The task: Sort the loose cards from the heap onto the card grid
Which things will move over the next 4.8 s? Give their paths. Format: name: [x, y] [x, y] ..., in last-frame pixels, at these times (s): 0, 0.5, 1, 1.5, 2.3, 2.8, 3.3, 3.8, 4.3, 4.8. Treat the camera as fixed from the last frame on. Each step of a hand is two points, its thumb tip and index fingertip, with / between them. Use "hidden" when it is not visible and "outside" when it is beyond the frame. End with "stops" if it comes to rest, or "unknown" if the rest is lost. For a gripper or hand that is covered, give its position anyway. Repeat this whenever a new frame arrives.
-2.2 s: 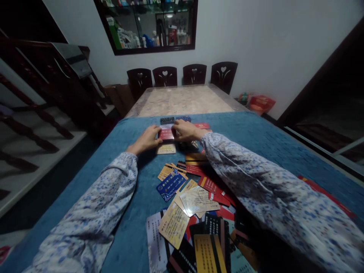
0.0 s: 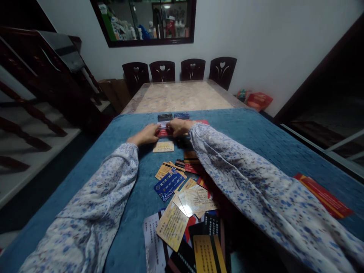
left hand: [156, 138]/[161, 130] [160, 134]/[164, 130] [181, 148]/[185, 143] [190, 161]/[191, 157] [189, 161]/[186, 164] [188, 162]/[186, 165] [187, 161]/[185, 164] [184, 157]/[186, 161] [178, 152]/[189, 151] [180, 154]/[192, 148]
right hand: [175, 137]/[168, 131] [186, 131]/[181, 129] [204, 146]/[199, 144] [202, 160]/[199, 157] [200, 162]/[197, 160] [199, 164]/[197, 161] [199, 162]/[197, 160] [200, 153]/[197, 156] [201, 151]/[194, 147] [202, 151]/[194, 147]

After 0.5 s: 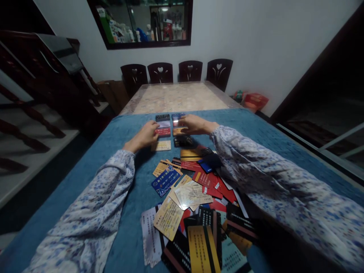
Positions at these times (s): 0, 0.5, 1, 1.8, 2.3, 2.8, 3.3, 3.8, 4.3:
left hand: [158, 134]/[161, 130] [178, 147]/[182, 142] [186, 159]/[187, 156] [185, 160]/[182, 162] [185, 160]/[182, 164] [183, 159]/[182, 163] [181, 155]/[183, 159] [175, 150]/[185, 150] [177, 152]/[188, 147]
right hand: [182, 131]/[178, 129] [199, 145]/[195, 143] [197, 158]/[195, 156] [196, 161]/[193, 158] [195, 162]/[193, 159] [195, 160]/[193, 158] [196, 151]/[193, 154] [197, 150]/[190, 146] [197, 149]/[190, 146]

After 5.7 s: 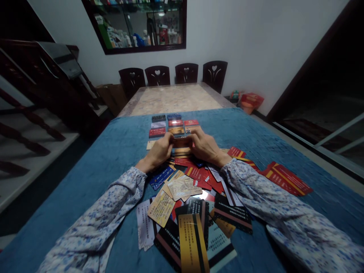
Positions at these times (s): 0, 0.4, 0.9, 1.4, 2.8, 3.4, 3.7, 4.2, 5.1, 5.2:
gold card with dark stripe: [181, 142] [182, 140] [182, 141] [178, 132] stops
left hand: [170, 144]/[174, 140] [170, 146]/[176, 136] [171, 145]/[176, 136] [169, 138]/[173, 127] [169, 136]/[170, 134] [168, 136]/[169, 135] [167, 136]/[170, 136] [168, 135]/[171, 135] [188, 149]/[193, 143] [191, 151]/[195, 146]
right hand: [190, 141]/[186, 139] [191, 141]/[187, 137] [190, 142]/[186, 138] [188, 135]/[182, 128] [182, 135]/[181, 131] [183, 135]/[182, 132] [183, 135]/[182, 132] [182, 135]/[182, 130] [207, 142]/[202, 136] [208, 145]/[203, 139]

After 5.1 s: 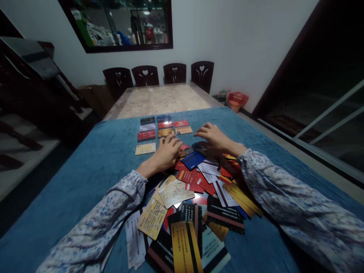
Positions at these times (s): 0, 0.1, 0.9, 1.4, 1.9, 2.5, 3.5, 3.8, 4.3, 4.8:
dark blue card: [193, 160] [193, 160] [193, 160] [194, 155] [194, 153] [194, 150] [187, 148] [184, 149] stops
left hand: [179, 152]/[184, 145] [182, 154]/[186, 148] [196, 170]/[190, 159] [190, 162]/[187, 163] [182, 156]/[184, 159] [180, 154]/[183, 158] [177, 150]/[182, 146] [176, 149]/[178, 150] [170, 154]/[177, 148] [171, 156]/[177, 146]
right hand: [198, 143]/[193, 138] [199, 146]/[194, 140] [197, 162]/[193, 156] [199, 160]/[194, 158] [201, 153]/[197, 155] [201, 151]/[200, 153] [186, 143]/[182, 142] [185, 146]/[180, 146] [194, 148]/[186, 145] [192, 152]/[185, 144]

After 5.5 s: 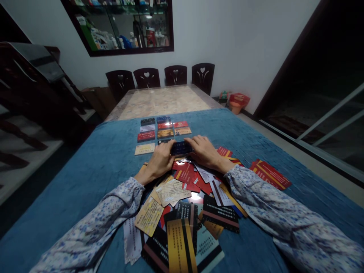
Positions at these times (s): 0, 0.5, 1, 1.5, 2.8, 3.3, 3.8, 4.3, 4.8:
dark blue card: [181, 148] [179, 144] [169, 131] [165, 120] stops
left hand: [171, 156]/[176, 143] [169, 152]/[173, 139] [163, 140]/[165, 127] [160, 128]/[162, 119] [159, 124]/[160, 121] [159, 124]/[160, 121] [159, 124]/[160, 121] [159, 122]/[161, 120] [160, 127]/[163, 126]
right hand: [190, 152]/[183, 140] [189, 149]/[183, 138] [181, 137]/[173, 127] [174, 124]/[169, 118] [170, 121]/[168, 119] [171, 122]/[169, 121] [172, 121]/[169, 121] [174, 119]/[170, 116] [176, 120]/[175, 123]

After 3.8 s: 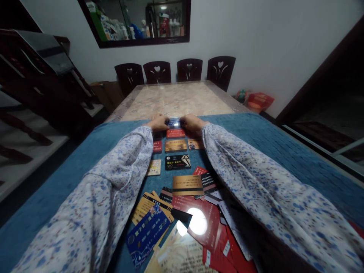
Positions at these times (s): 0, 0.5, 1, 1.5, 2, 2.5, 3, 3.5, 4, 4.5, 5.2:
gold card with dark stripe: [188, 185] [188, 185] [188, 185] [188, 185] [188, 185] [188, 186] [188, 187] [189, 188] [189, 185] [186, 179] [186, 177]
left hand: [168, 129]/[169, 124] [168, 126]/[170, 123] [169, 136]/[173, 134] [170, 167]/[179, 165] [183, 188]/[183, 185] [183, 190]/[180, 186] [184, 190]/[179, 189] [183, 188]/[181, 190] [179, 182]/[180, 184] [170, 174]/[182, 172] [173, 175]/[183, 169]
right hand: [184, 126]/[180, 125] [187, 123]/[182, 119] [191, 128]/[189, 130] [197, 159]/[195, 160] [196, 186]/[193, 173] [196, 191]/[193, 180] [199, 192]/[196, 184] [199, 190]/[197, 186] [200, 179]/[192, 177] [200, 176]/[189, 170] [199, 173]/[189, 161]

